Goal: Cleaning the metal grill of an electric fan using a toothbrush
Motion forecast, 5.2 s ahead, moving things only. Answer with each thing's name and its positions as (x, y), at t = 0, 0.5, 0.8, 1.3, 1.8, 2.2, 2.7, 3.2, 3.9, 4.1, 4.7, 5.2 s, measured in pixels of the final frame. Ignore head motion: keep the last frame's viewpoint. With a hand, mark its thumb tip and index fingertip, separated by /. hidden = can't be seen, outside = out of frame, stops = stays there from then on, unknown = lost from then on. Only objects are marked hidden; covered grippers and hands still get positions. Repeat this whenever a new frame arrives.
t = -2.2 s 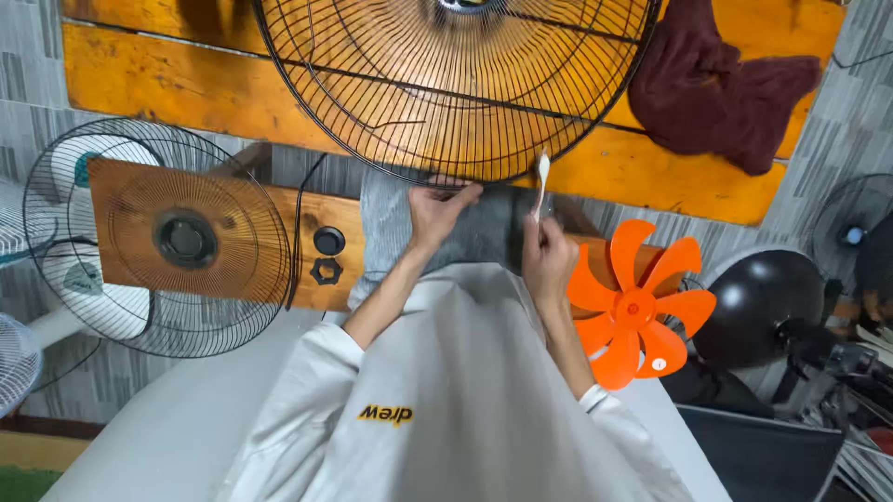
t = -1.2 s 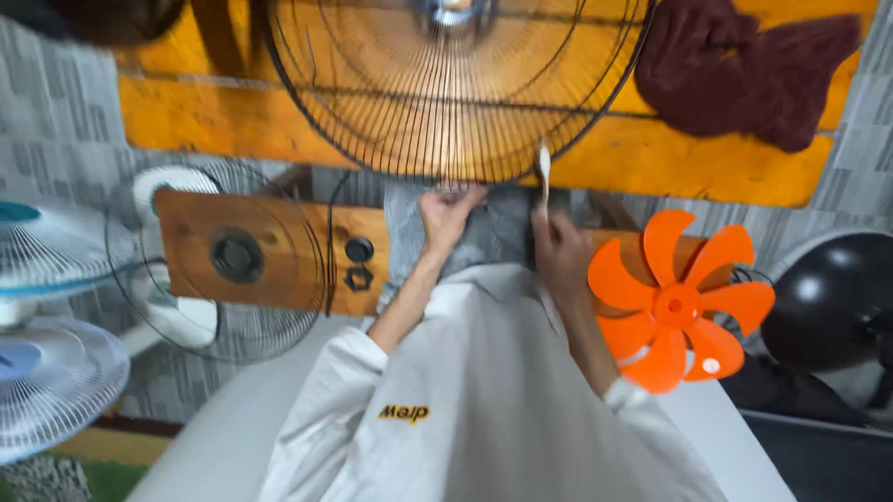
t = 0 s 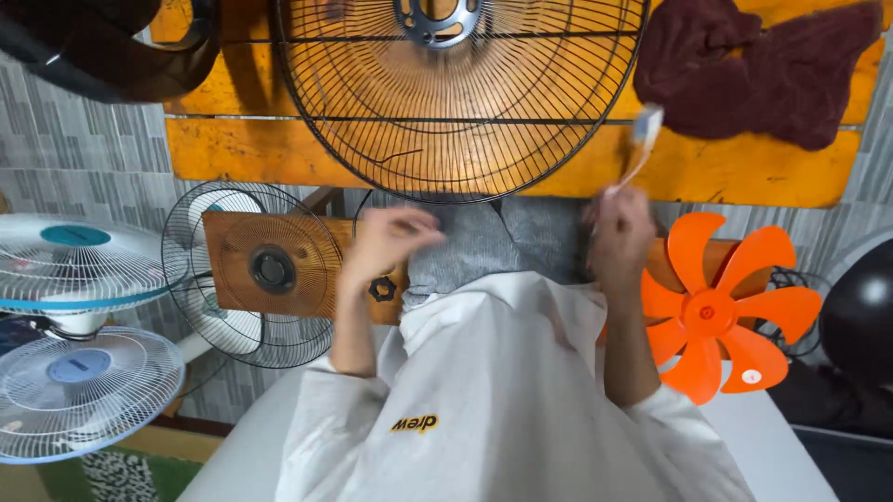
white toothbrush: (639, 160) (635, 77) (666, 27) outside (688, 136) (679, 63) (705, 49) (619, 104) (597, 129) (592, 114) (589, 123) (608, 128)
black wire fan grill with open metal hub: (453, 70) (455, 54) (457, 43) (449, 48) (440, 53) (433, 52) (430, 42) (432, 38) (439, 49) (446, 60) stops
left hand: (447, 236)/(439, 227) (330, 81)/(287, 62) (340, 87)/(302, 88) (351, 110)/(318, 107) (419, 140)/(347, 108) (473, 164)/(430, 106) (481, 171)/(430, 105) (483, 173)/(432, 104) (485, 167)/(434, 103) stops
right hand: (605, 191)/(591, 217) (612, 110)/(587, 145) (646, 54)/(620, 31) outside (685, 168)/(690, 199) (670, 96)/(672, 146) (687, 93)/(670, 138) (601, 141)/(605, 178) (575, 173)/(587, 207) (573, 156)/(591, 192) (571, 165)/(583, 202) (606, 162)/(628, 195)

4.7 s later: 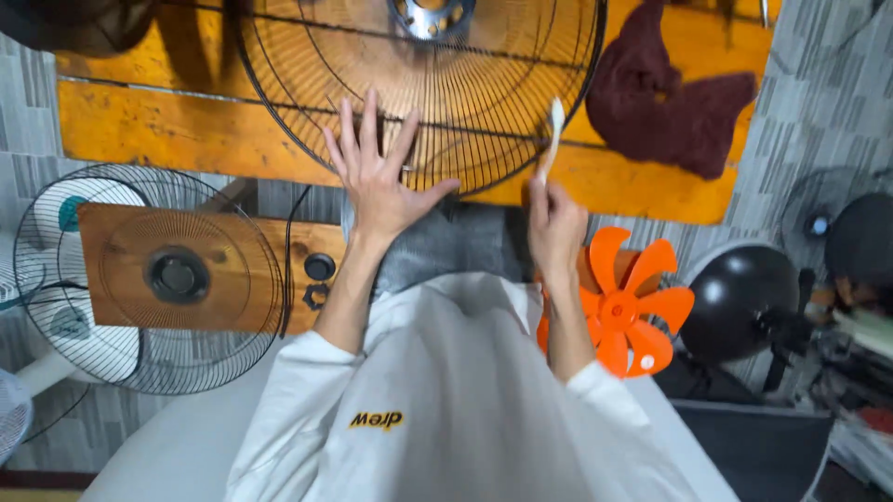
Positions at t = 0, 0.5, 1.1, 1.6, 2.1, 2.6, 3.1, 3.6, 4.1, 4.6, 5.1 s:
white toothbrush: (553, 144) (566, 150) (546, 138) (544, 137) (544, 145) (534, 159) (524, 163) (522, 169) (515, 172) (515, 179) (509, 178)
black wire fan grill with open metal hub: (426, 67) (424, 63) (424, 79) (424, 81) (425, 77) (424, 81) (423, 79) (422, 85) stops
right hand: (536, 180)/(543, 214) (565, 180)/(580, 210) (539, 171)/(551, 199) (530, 174)/(542, 199) (530, 180)/(535, 201) (518, 195)/(517, 208) (507, 202)/(505, 212) (510, 202)/(518, 223) (505, 205)/(514, 227) (506, 211)/(511, 231) (500, 209)/(508, 235)

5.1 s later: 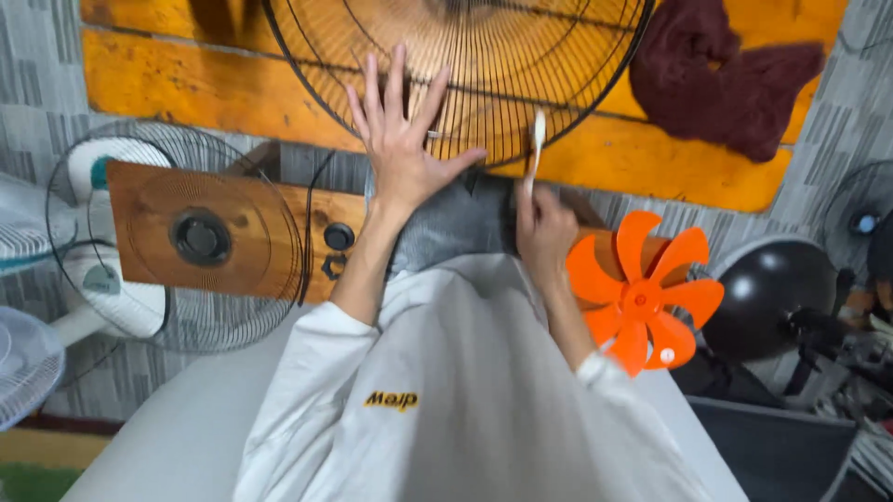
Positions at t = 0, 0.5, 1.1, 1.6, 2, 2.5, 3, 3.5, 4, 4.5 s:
white toothbrush: (536, 156) (532, 152) (523, 175) (523, 164) (519, 147) (673, 121) (553, 145) (504, 178) (506, 176) (499, 165)
black wire fan grill with open metal hub: (458, 53) (457, 54) (464, 43) (461, 40) (458, 58) (454, 52) (465, 43) (477, 26) (475, 30) (476, 37)
left hand: (491, 146)/(447, 69) (484, 175)/(446, 71) (475, 178)/(445, 72) (479, 175)/(444, 66) (479, 178)/(446, 72) (474, 179)/(437, 75) (473, 180)/(442, 75) (462, 168)/(424, 103) stops
right hand: (524, 188)/(531, 217) (515, 187)/(522, 214) (511, 201)/(519, 230) (507, 195)/(518, 225) (505, 183)/(512, 212) (648, 155)/(640, 191) (545, 180)/(544, 214) (504, 202)/(518, 225) (501, 205)/(516, 230) (491, 199)/(500, 224)

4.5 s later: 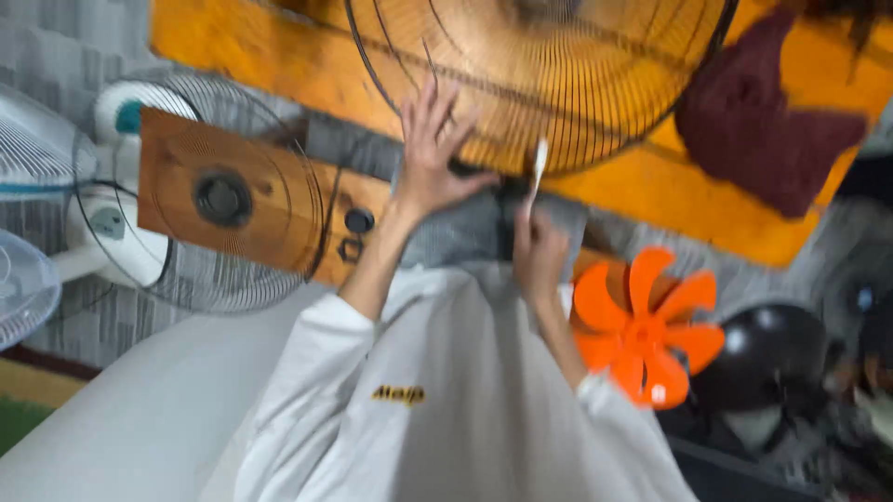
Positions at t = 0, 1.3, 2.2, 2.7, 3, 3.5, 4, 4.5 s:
white toothbrush: (536, 181) (546, 188) (549, 200) (558, 193) (555, 195) (566, 184) (583, 168) (580, 168)
black wire fan grill with open metal hub: (541, 56) (534, 70) (533, 56) (535, 61) (534, 58) (527, 70) (525, 77) (526, 79)
right hand: (523, 213)/(526, 239) (534, 215)/(541, 244) (539, 223)/(546, 254) (547, 222)/(551, 250) (543, 220)/(548, 248) (553, 215)/(558, 246) (565, 198)/(572, 231) (563, 198)/(567, 233)

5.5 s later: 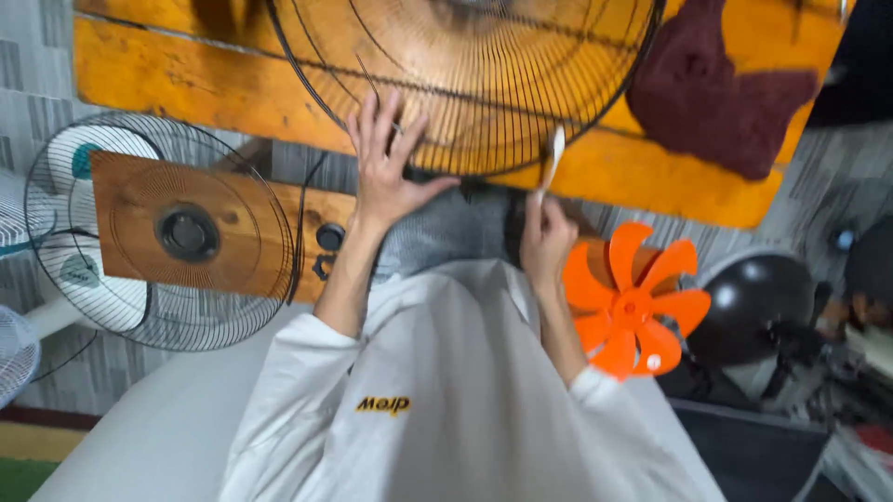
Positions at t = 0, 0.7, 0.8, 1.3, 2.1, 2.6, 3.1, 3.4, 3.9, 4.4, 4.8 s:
white toothbrush: (551, 169) (666, 116) (696, 104) (590, 133) (551, 149) (551, 153) (544, 152) (534, 163) stops
black wire fan grill with open metal hub: (467, 59) (463, 61) (464, 60) (460, 64) (458, 76) (464, 73) stops
left hand: (462, 177)/(424, 116) (426, 169)/(412, 128) (430, 168)/(416, 127) (470, 181)/(462, 148) (486, 176)/(479, 142) stops
right hand: (537, 198)/(538, 227) (650, 150)/(650, 189) (680, 134)/(679, 167) (579, 167)/(580, 198) (530, 184)/(536, 208) (533, 186)/(545, 210) (528, 185)/(539, 210) (521, 191)/(529, 215) (515, 190)/(524, 219) (510, 204)/(517, 229) (519, 190)/(528, 221)

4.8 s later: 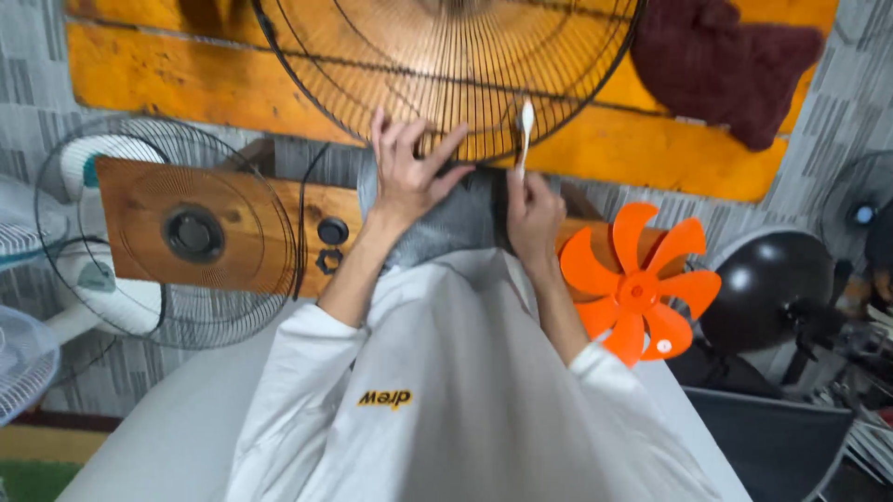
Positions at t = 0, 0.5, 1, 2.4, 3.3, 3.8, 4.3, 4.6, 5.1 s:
white toothbrush: (525, 144) (534, 133) (542, 132) (571, 124) (542, 143) (531, 154) (515, 165) stops
left hand: (471, 160)/(468, 127) (472, 160)/(467, 128) (472, 158)/(467, 126) (423, 161)/(390, 73) (425, 155)/(387, 70) (424, 157)/(387, 69) (427, 157)/(393, 70) stops
right hand: (512, 173)/(523, 205) (519, 167)/(529, 198) (528, 168)/(539, 198) (566, 163)/(563, 190) (529, 183)/(536, 211) (516, 193)/(522, 219) (503, 198)/(509, 224) stops

